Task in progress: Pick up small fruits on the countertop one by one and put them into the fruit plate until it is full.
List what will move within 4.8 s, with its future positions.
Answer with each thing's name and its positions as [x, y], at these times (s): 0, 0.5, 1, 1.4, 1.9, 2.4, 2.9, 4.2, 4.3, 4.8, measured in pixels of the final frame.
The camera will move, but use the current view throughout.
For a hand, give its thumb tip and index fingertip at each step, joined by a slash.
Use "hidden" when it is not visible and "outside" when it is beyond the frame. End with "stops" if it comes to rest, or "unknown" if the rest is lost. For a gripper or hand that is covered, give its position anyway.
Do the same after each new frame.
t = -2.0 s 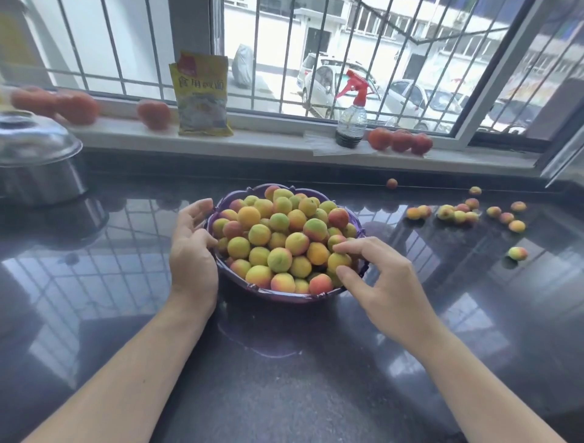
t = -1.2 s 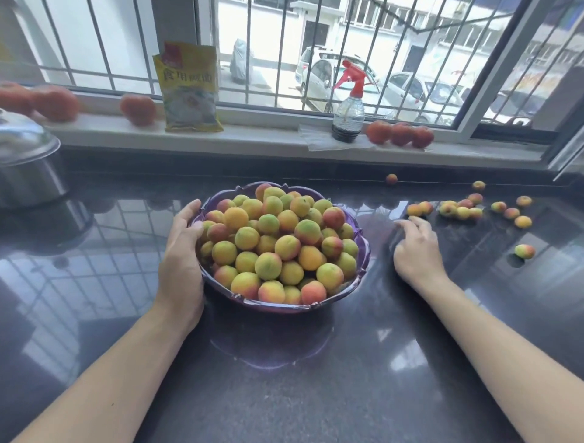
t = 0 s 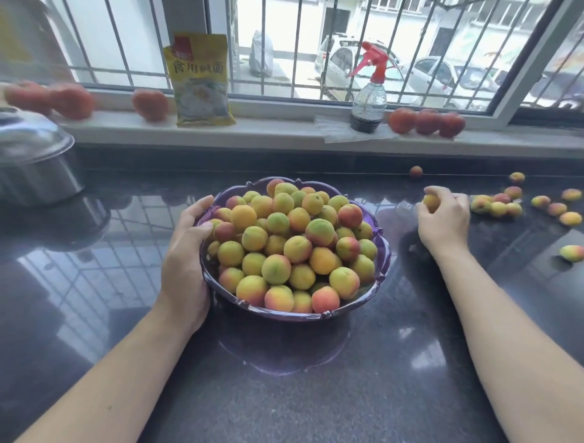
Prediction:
purple fruit bowl: [294, 251] [294, 251] [294, 251] [294, 251] [294, 251] [294, 251] [294, 251] [332, 243] [432, 244] [432, 244]
orange apricot: [431, 202] [356, 206] [343, 223] [444, 196] stops
yellow blushed apricot: [455, 206] [455, 206] [455, 206] [448, 206] [443, 205] [439, 205] [411, 163] [475, 236] stops
left hand: [212, 225]/[217, 199] [213, 228]/[219, 202] [207, 224]/[215, 200] [211, 228]/[217, 200] [241, 226]/[242, 199] [241, 225]/[241, 198] [243, 226]/[239, 194] [257, 237]/[272, 216] [269, 238]/[282, 215] [363, 233]/[369, 213]
right hand: [425, 201]/[425, 188] [348, 211]/[348, 197] [343, 223]/[352, 219] [442, 212]/[439, 199] [438, 213]/[439, 204] [441, 212]/[436, 201] [396, 171]/[402, 145] [444, 243]/[444, 233] [480, 264]/[481, 249] [557, 254]/[556, 238]

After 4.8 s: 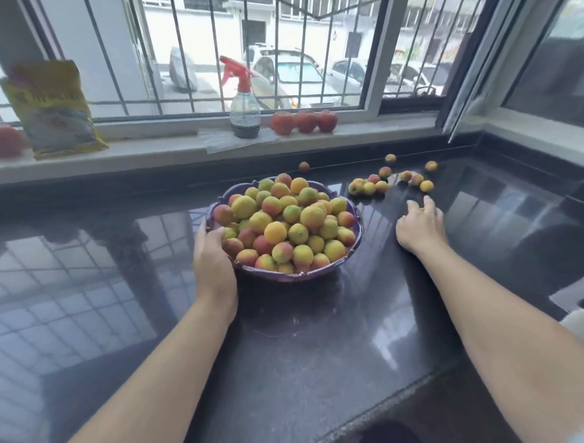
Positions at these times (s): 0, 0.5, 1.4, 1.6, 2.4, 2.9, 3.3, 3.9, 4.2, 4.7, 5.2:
green and red apricot: hidden hidden [275, 174] [247, 188] [238, 219] stops
small red-orange apricot: [304, 166] [304, 166] [304, 166] [304, 166] [304, 166] [304, 166] [304, 166] [305, 168] [321, 154] [234, 227] [244, 235]
left hand: [223, 234]/[231, 213] [226, 235]/[232, 214] [228, 231]/[232, 213] [223, 229]/[230, 215] [218, 231]/[230, 215] [221, 231]/[228, 212] [217, 233]/[223, 211] [217, 232]/[224, 212] [217, 229]/[228, 214] [208, 223]/[228, 211] [210, 219]/[228, 209]
right hand: [409, 217]/[411, 204] [405, 213]/[405, 209] [269, 182]/[262, 167] [242, 197]/[233, 178] [229, 219]/[226, 205] [345, 180]/[332, 185] [316, 174]/[303, 166] [299, 174]/[297, 171] [316, 159]/[310, 150] [231, 234]/[222, 224] [260, 185]/[253, 178]

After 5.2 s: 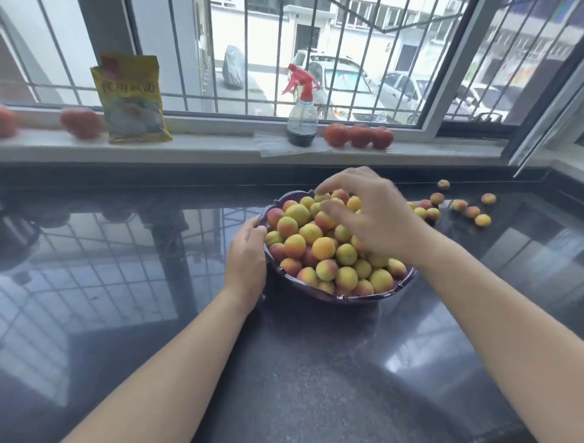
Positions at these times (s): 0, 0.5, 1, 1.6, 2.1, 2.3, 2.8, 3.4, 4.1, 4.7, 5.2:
large green blushed apricot: [405, 211] [405, 211] [403, 212] [420, 220] [351, 211] [331, 223] [330, 240] stops
golden yellow apricot: [420, 214] [420, 214] [420, 214] [420, 214] [420, 214] [420, 214] [420, 214] [420, 214] [421, 217] [418, 226] [403, 247]
right hand: [323, 202]/[316, 193] [404, 225]/[404, 213] [399, 217]/[410, 209] [417, 219]/[414, 212] [348, 223]/[341, 194] [329, 231]/[323, 208] [397, 186]/[389, 176] [415, 223]/[418, 207] [410, 221]/[419, 213] [405, 235]/[406, 218] [406, 256]/[386, 238]

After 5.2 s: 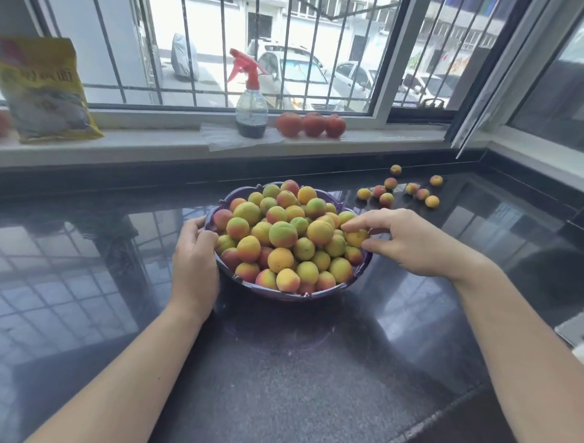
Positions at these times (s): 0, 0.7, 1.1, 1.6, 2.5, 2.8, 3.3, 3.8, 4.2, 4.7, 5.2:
red and yellow-green apricot: [386, 199] [386, 199] [373, 204] [357, 211] [347, 226] [346, 225] [336, 204] stops
yellow-orange apricot: [363, 194] [363, 194] [363, 194] [363, 194] [363, 194] [363, 194] [363, 194] [363, 194] [365, 195] [367, 197] [351, 212]
right hand: [362, 244]/[341, 227] [378, 210]/[373, 197] [380, 204]/[375, 198] [354, 219]/[352, 200] [355, 206]/[343, 210] [350, 212]/[338, 209] [330, 196]/[331, 198] [378, 211]/[377, 201] [362, 198]/[357, 186] [363, 199]/[365, 192] [342, 208]/[347, 207]

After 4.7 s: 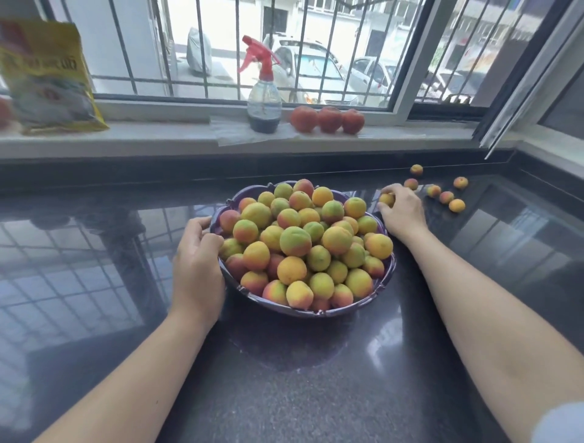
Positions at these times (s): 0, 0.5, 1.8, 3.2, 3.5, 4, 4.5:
purple fruit bowl: [303, 249] [303, 249] [303, 249] [314, 242] stops
yellow-orange apricot: [387, 199] [373, 217] [371, 222] stops
red and orange apricot: hidden hidden hidden [423, 190] [406, 187] [347, 195] [344, 207]
left hand: [219, 241]/[232, 227] [218, 237]/[229, 223] [220, 238]/[232, 225] [233, 235]/[247, 233] [236, 236]/[247, 239] [234, 235]/[250, 235] [232, 231]/[245, 225]
right hand: [382, 201]/[384, 193] [363, 212]/[368, 211] [388, 211]/[385, 192] [417, 194]/[420, 180] [403, 192]/[401, 175] [342, 188]/[346, 188] [330, 195]/[347, 196]

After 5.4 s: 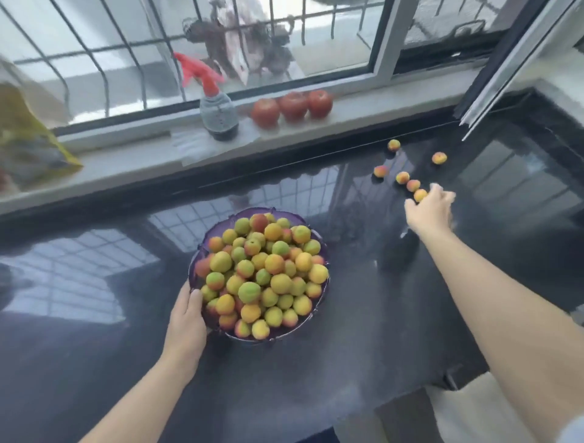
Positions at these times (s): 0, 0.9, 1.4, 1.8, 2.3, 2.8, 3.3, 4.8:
purple fruit bowl: [259, 275] [259, 275] [259, 275] [259, 275] [295, 250] [298, 248] [295, 257] [295, 257]
bright yellow-orange apricot: [421, 195] [321, 229] [268, 238] [292, 217] stops
pink and yellow apricot: [413, 185] [413, 185] [413, 185] [413, 185] [413, 185] [402, 191] [395, 250] [272, 279]
left hand: [197, 290]/[208, 272] [194, 292]/[206, 281] [194, 291]/[207, 282] [193, 292]/[207, 281] [254, 286]/[262, 276] [266, 280]/[264, 276] [268, 301]/[264, 299] [231, 261]/[242, 265]
right hand: [412, 200]/[431, 188] [316, 236]/[313, 221] [266, 229]/[274, 232] [341, 222]/[333, 219] [395, 202]/[387, 191] [403, 207]/[395, 195] [388, 252]/[388, 231] [400, 188]/[400, 164]

